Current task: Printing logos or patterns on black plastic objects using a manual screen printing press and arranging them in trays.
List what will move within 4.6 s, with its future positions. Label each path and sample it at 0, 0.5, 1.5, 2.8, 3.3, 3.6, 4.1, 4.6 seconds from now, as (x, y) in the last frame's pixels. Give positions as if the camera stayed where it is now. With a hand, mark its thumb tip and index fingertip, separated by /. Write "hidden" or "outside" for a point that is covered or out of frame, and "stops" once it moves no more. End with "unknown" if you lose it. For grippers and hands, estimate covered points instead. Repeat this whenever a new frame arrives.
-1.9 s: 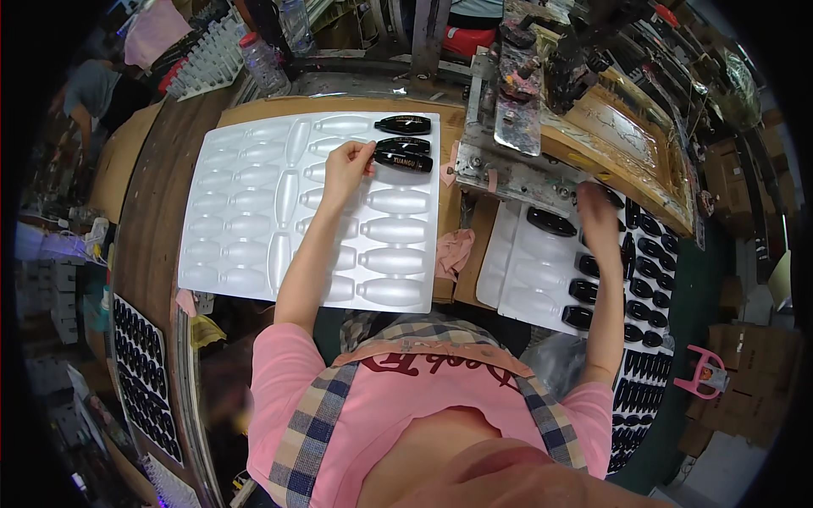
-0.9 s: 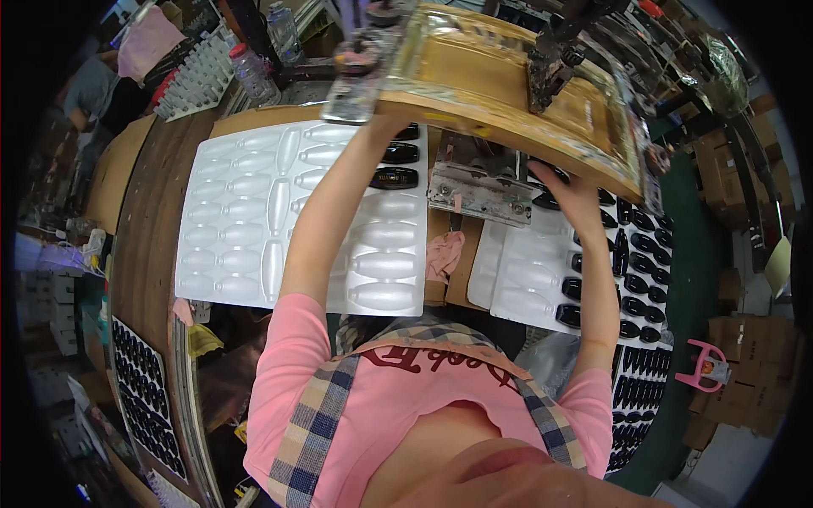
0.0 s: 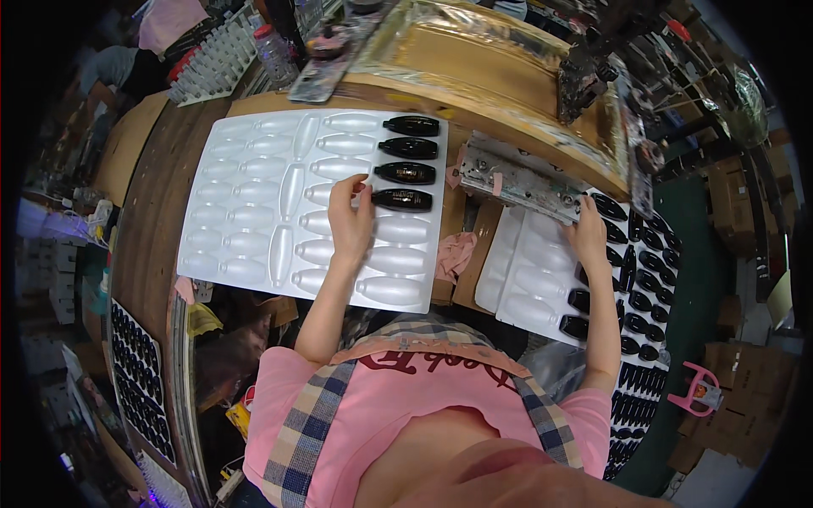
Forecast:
glossy black plastic bottle: hidden (587, 189) hidden hidden (392, 249) (395, 255) (398, 243) (398, 243)
left hand: (367, 189)/(367, 181) (494, 94)/(491, 86) (365, 223)/(364, 210) (409, 75)/(414, 74) (358, 239)/(360, 238) (364, 243)/(358, 251) (366, 262)/(347, 237) (369, 296)/(354, 231)
right hand: (565, 221)/(576, 196) (579, 198)/(591, 180) (578, 198)/(580, 184) (525, 171)/(542, 144) (574, 191)/(587, 164) (587, 218)/(596, 195) (589, 197)/(590, 179) (555, 173)/(570, 151)

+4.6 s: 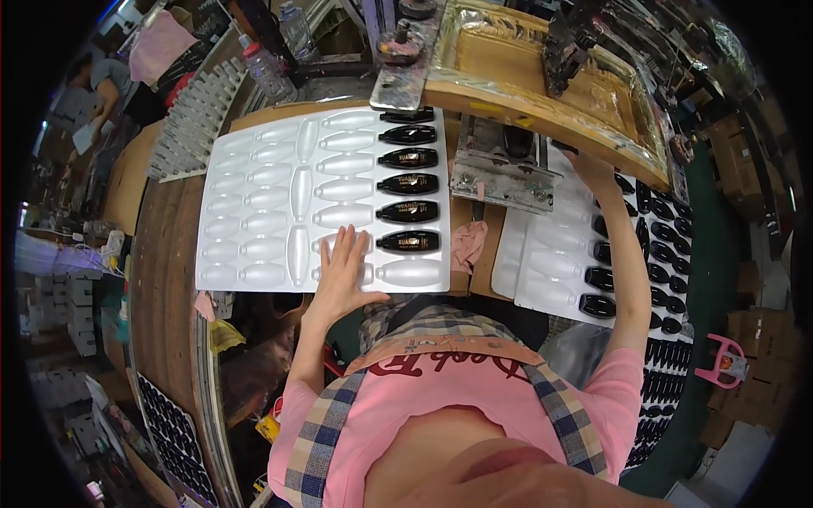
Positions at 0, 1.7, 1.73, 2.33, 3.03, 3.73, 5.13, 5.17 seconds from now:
glossy black plastic bottle: (517, 141) (352, 116) stops
glossy black plastic bottle: hidden hidden hidden hidden (380, 97) (352, 137) (341, 138) (341, 138)
glossy black plastic bottle: (597, 305) (597, 305) (597, 305) (629, 258) hidden hidden (345, 159) (346, 160)
left hand: (386, 296)/(363, 233) (322, 115)/(319, 111) (323, 116)/(319, 112) (380, 94)/(373, 81) (349, 78)/(352, 80) (324, 131)/(318, 134) (319, 152)/(317, 157) (321, 153)/(318, 157)
right hand: (563, 150)/(575, 126) (591, 248)/(593, 235) (591, 263)/(595, 251) (620, 269)/(637, 249) (513, 157)/(524, 132) (599, 287)/(610, 265) (597, 251)/(614, 222) (600, 258)/(615, 229)

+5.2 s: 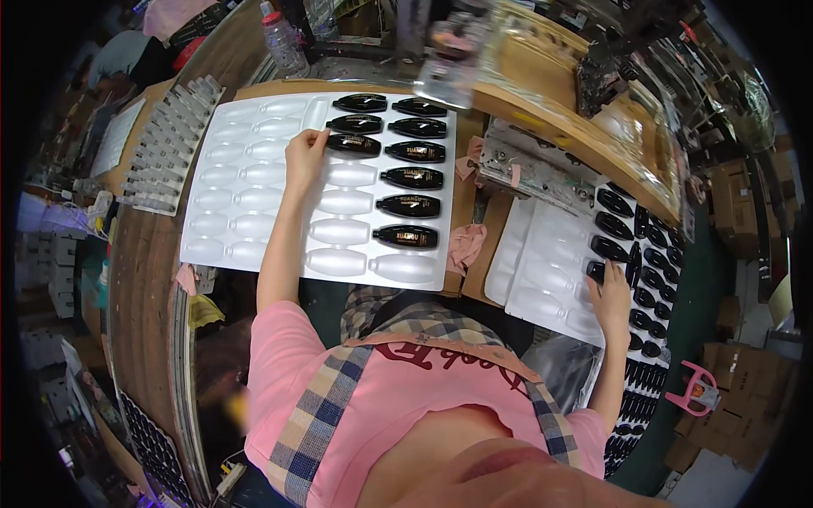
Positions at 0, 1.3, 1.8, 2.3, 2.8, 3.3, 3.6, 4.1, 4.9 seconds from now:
glossy black plastic bottle: (597, 271) hidden hidden hidden (335, 197) (332, 205) stops
glossy black plastic bottle: (610, 248) hidden (617, 236) hidden hidden hidden (535, 148) (422, 94) (339, 232)
left hand: (326, 133)/(323, 137) (316, 148)/(316, 156) (382, 111)/(376, 102) (451, 57)/(456, 53) (305, 176)/(308, 181) (318, 170)/(304, 188) (481, 109)/(480, 95) (423, 80)/(425, 80) (307, 220)/(302, 227)
right hand: (593, 279)/(612, 254) (601, 230)/(617, 210) (609, 252)/(625, 233) (540, 165)/(556, 140) (600, 210)/(619, 192) (611, 237)/(626, 222) (601, 227)/(622, 199) (531, 169)/(544, 151) (631, 214)/(643, 194)

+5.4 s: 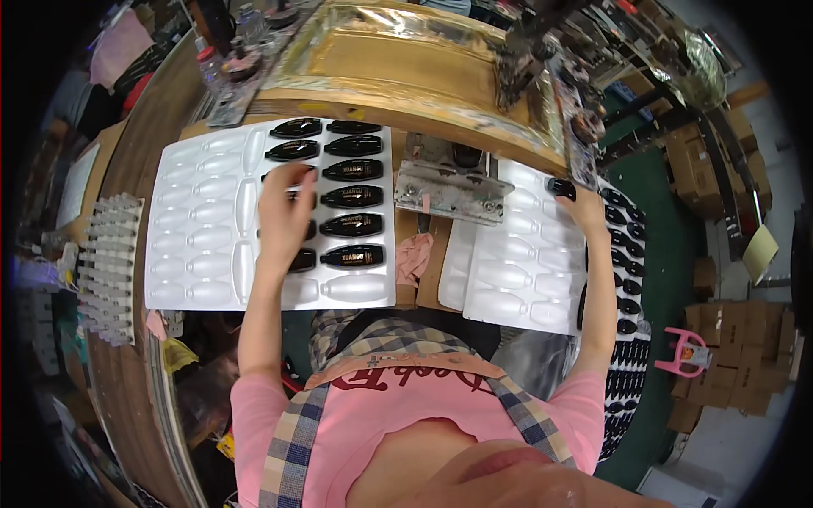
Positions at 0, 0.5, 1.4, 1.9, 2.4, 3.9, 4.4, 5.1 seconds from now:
glossy black plastic bottle: (466, 155) (466, 155) (292, 284) (287, 300) stops
glossy black plastic bottle: (561, 189) (551, 180) hidden hidden hidden (356, 287) stops
glossy black plastic bottle: hidden hidden hidden (578, 175) (558, 189) hidden (484, 153) (484, 153)
glossy black plastic bottle: hidden hidden hidden hidden hidden (590, 304) (592, 307) (602, 235)
left hand: (312, 178)/(309, 168) (416, 68)/(419, 53) (260, 284)/(248, 273) (273, 230)/(269, 214) (432, 74)/(431, 67) (321, 300)/(320, 284) (318, 291)/(319, 271) (443, 46)/(450, 36)
right hand: (560, 198)/(574, 176) (535, 195)/(548, 166) (570, 170)/(570, 159) (575, 182)/(588, 166) (548, 209)/(564, 174) (587, 293)/(605, 278) (590, 299)/(609, 286) (596, 240)/(612, 207)

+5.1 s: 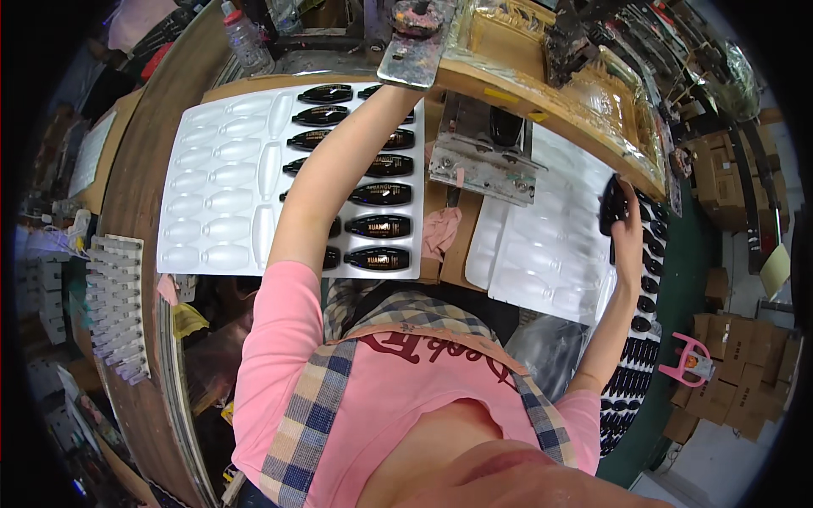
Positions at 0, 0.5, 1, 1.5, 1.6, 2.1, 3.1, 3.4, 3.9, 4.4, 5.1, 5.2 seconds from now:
glossy black plastic bottle: (506, 126) (278, 82) (265, 107) (271, 117) stops
glossy black plastic bottle: (612, 206) hidden hidden hidden hidden (488, 133) (246, 161) (260, 173) stops
glossy black plastic bottle: (616, 237) (616, 237) (616, 237) (616, 237) (616, 237) (616, 218) hidden hidden hidden hidden (254, 244) (258, 244)
left hand: (464, 37)/(469, 30) (247, 73)/(248, 64) (250, 117)/(243, 113) (267, 138)/(254, 129) (265, 137)/(251, 128) (432, 91)/(429, 78) (229, 174)/(225, 166) (258, 203)/(253, 198) (364, 117)/(366, 104) (400, 41)/(406, 36) (250, 276)/(244, 273) (257, 279)/(250, 276)
right hand: (608, 210)/(620, 181) (486, 145)/(506, 114) (571, 193)/(590, 162) (642, 224)/(654, 210) (633, 222)/(647, 211) (621, 221)/(629, 203) (587, 156)/(596, 144) (608, 182)/(624, 172) (622, 182)/(626, 170) (509, 145)/(520, 126) (605, 217)/(620, 193) (598, 222)/(613, 198)

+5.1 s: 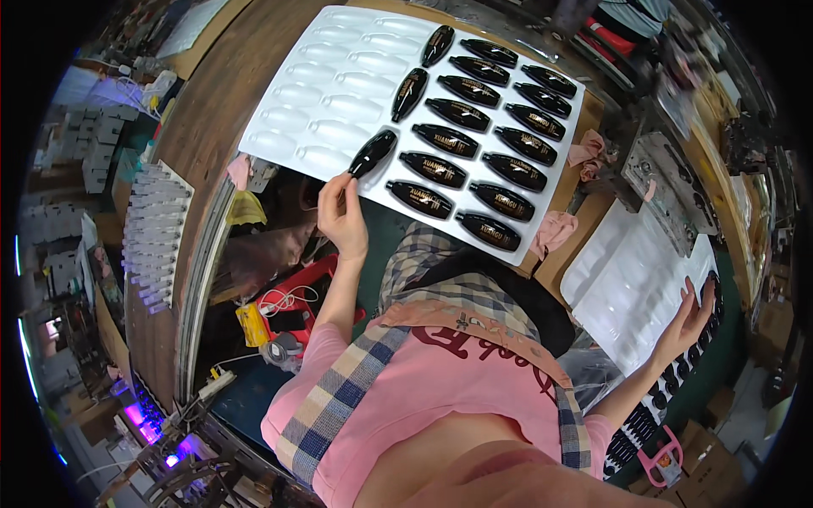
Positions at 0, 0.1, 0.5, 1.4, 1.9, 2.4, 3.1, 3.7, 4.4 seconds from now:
left hand: (353, 183)/(347, 176) (357, 189)/(352, 183) (363, 186)/(364, 179) (464, 251)/(459, 238) (462, 273)/(452, 270) (467, 275)/(467, 277) (482, 279)/(483, 281) (486, 282)/(486, 283) (481, 266)/(480, 267)
right hand: (693, 297)/(712, 283) (686, 298)/(706, 284) (673, 301)/(692, 285) (502, 306)/(503, 283) (494, 291)/(495, 273) (475, 281)/(479, 264) (470, 269)/(475, 254) (467, 275)/(474, 259) (444, 273)/(450, 253)

